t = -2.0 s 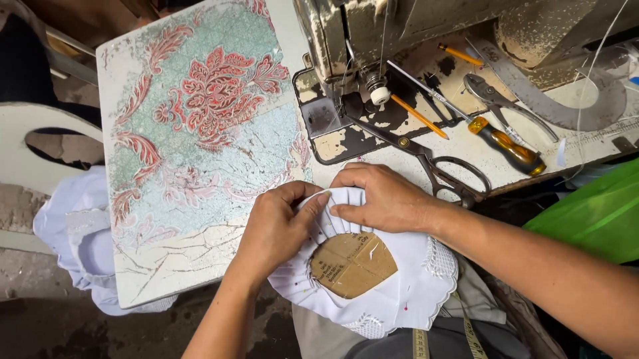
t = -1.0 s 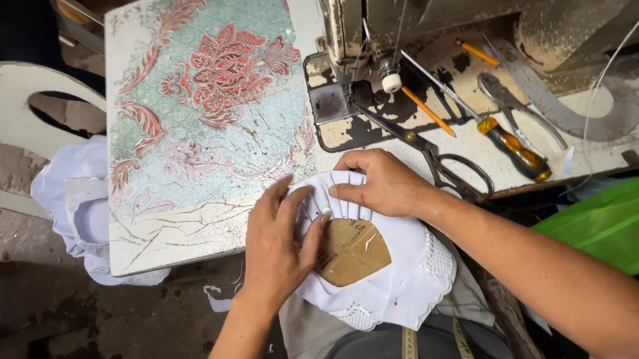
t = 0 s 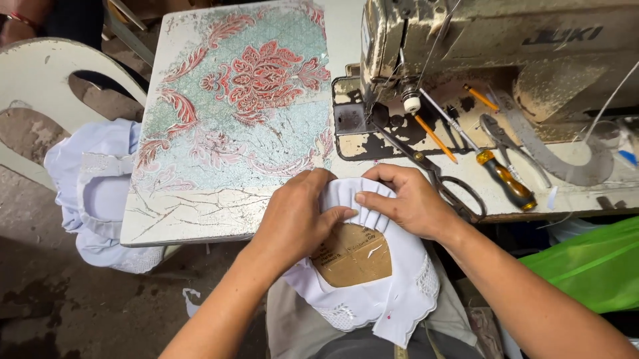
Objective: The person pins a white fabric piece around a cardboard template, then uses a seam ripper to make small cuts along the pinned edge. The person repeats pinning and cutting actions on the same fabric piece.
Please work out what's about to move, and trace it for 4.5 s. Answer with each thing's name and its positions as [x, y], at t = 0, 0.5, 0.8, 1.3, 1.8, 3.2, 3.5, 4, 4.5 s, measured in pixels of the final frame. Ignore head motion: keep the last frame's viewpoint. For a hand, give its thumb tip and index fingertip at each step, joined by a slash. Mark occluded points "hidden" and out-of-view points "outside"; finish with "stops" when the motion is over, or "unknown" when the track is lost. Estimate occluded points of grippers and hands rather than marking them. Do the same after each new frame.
white pleated fabric on cardboard template: [355, 255] [346, 242] [336, 250] [341, 248] [345, 254] [344, 252] [349, 248] [346, 239] [338, 237]
left hand: [349, 213]/[331, 186] [309, 175]/[313, 169] [294, 188]/[298, 179] [318, 209]/[301, 192] [322, 214]/[305, 209] [337, 206]/[309, 197] [339, 199]/[313, 194] [339, 200]/[318, 193] [340, 198]/[315, 199]
right hand: [360, 199]/[356, 187] [370, 180]/[373, 170] [357, 184]/[360, 174] [357, 184]/[359, 172] [356, 189]/[358, 177] [346, 196]/[345, 185] [351, 191]/[349, 181] [352, 193]/[353, 171] [346, 206]/[351, 198]

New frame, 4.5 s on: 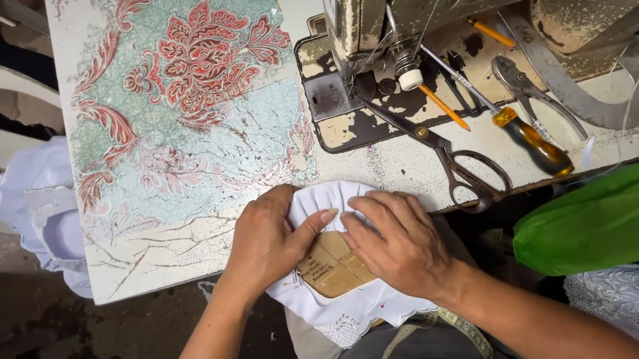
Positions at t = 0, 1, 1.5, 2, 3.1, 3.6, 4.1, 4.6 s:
left hand: [333, 213]/[303, 214] [334, 230]/[330, 189] [332, 234]/[330, 189] [344, 221]/[327, 188] [340, 223]/[329, 194] [334, 222]/[325, 197] [327, 218]/[326, 203] [328, 220]/[327, 204]
right hand: [342, 226]/[347, 216] [344, 231]/[349, 223] [345, 227]/[347, 222] [356, 217]/[354, 213] [347, 195]/[333, 189] [340, 186]/[335, 191] [331, 192]/[351, 189] [331, 191]/[350, 193]

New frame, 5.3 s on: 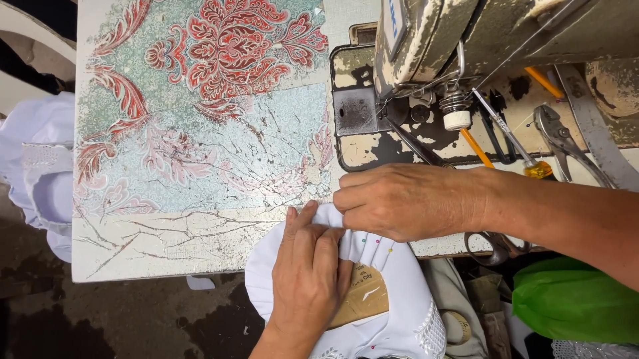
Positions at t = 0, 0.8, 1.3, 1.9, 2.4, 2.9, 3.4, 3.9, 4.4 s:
white pleated fabric on cardboard template: [344, 290] [342, 288] [342, 288] [342, 291] [364, 295] [355, 297] [355, 297] [381, 296] [374, 286]
left hand: [336, 247]/[338, 234] [349, 248]/[344, 241] [347, 247]/[346, 239] [351, 268]/[350, 243] [357, 246]/[344, 202] [352, 246]/[336, 210] [351, 245]/[335, 216] [357, 242]/[330, 209] [350, 235]/[322, 207]
right hand: [348, 217]/[376, 228] [349, 217]/[380, 230] [348, 225]/[379, 234] [359, 211]/[353, 192] [358, 221]/[357, 207] [352, 227]/[357, 207] [351, 229]/[356, 212] [353, 217]/[358, 212] [528, 177]/[553, 163]

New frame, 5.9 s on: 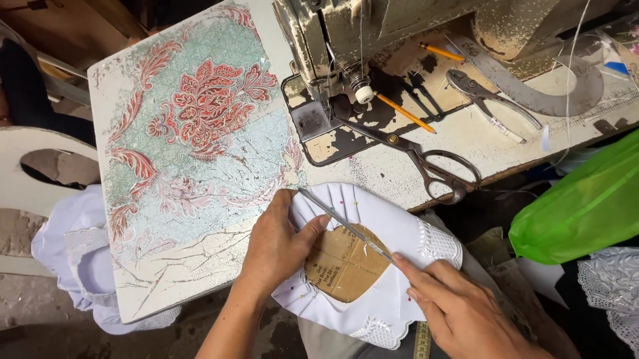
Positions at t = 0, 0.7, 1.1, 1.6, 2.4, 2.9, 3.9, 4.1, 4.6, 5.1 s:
white pleated fabric on cardboard template: [354, 262] [358, 267] [354, 270] [351, 273] [355, 273] [354, 275] [353, 276] [354, 274] [352, 267] [354, 264]
long screwdriver with yellow and black handle: [398, 261] [427, 300] [423, 303] [413, 304] [426, 306] [435, 305] [436, 278] [443, 254] [310, 186] [311, 174]
left hand: [326, 216]/[302, 209] [330, 219]/[306, 214] [323, 223]/[300, 216] [316, 225]/[299, 219] [320, 225]/[301, 222] [325, 231]/[296, 224] [326, 234]/[299, 228] [328, 233]/[296, 227] [331, 231]/[306, 218] [335, 229]/[309, 218]
right hand: [414, 295]/[397, 256] [435, 342]/[408, 278] [435, 340]/[405, 280] [424, 332]/[402, 289] [445, 333]/[414, 291] [450, 328]/[418, 288] [452, 301]/[416, 262] [465, 277]/[436, 233] [310, 222]/[312, 203] [310, 194]/[322, 200]

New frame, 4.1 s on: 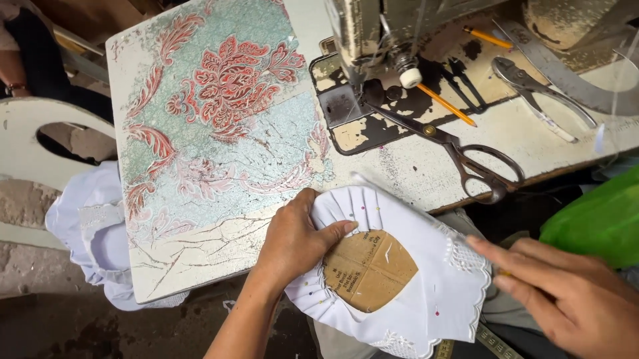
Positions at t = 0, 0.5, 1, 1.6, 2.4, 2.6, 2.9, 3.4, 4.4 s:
white pleated fabric on cardboard template: [379, 269] [378, 262] [381, 259] [386, 256] [381, 259] [381, 261] stops
long screwdriver with yellow and black handle: [484, 255] [339, 172] [342, 160] [504, 122] [471, 103] [471, 103] [471, 103] [471, 103] [540, 134]
left hand: [354, 225]/[319, 216] [357, 223]/[330, 207] [361, 221]/[333, 207] [361, 220]/[334, 196] [360, 221]/[332, 200] [360, 222]/[330, 207] [360, 222]/[329, 205] [360, 222]/[328, 207] [359, 221]/[329, 202]
right hand: [503, 281]/[474, 232] [337, 212]/[338, 192] [337, 182]/[349, 189] [494, 133]/[487, 108] [387, 140]/[389, 150] [400, 169]/[413, 179] [404, 190]/[412, 203] [402, 191]/[409, 206] [560, 150]/[543, 117]

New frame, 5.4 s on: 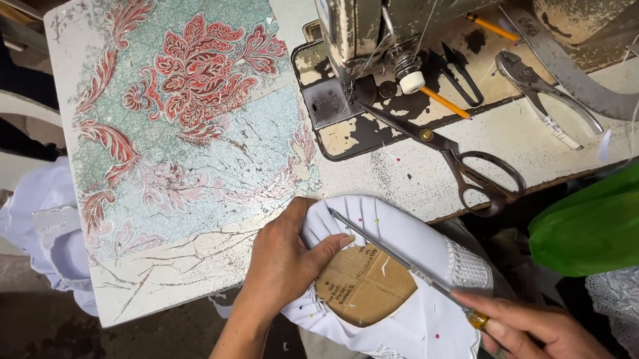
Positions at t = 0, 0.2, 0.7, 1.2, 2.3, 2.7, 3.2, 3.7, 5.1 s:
long screwdriver with yellow and black handle: [469, 312] [456, 314] [447, 308] [466, 319] [446, 326] [449, 319] [470, 322] [476, 340] [478, 335]
left hand: [349, 237]/[321, 211] [348, 236]/[318, 211] [349, 237]/[321, 212] [345, 239]/[318, 209] [339, 240]/[316, 209] [345, 239]/[316, 211] [347, 253]/[318, 212] [337, 230]/[318, 227] [346, 242]/[319, 214]
right hand: [491, 326]/[463, 291] [477, 325]/[450, 294] [472, 318]/[443, 283] [489, 333]/[458, 298] [466, 333]/[438, 301] [469, 325]/[438, 292] [492, 332]/[453, 293] [496, 349]/[462, 312] [496, 339]/[456, 313]

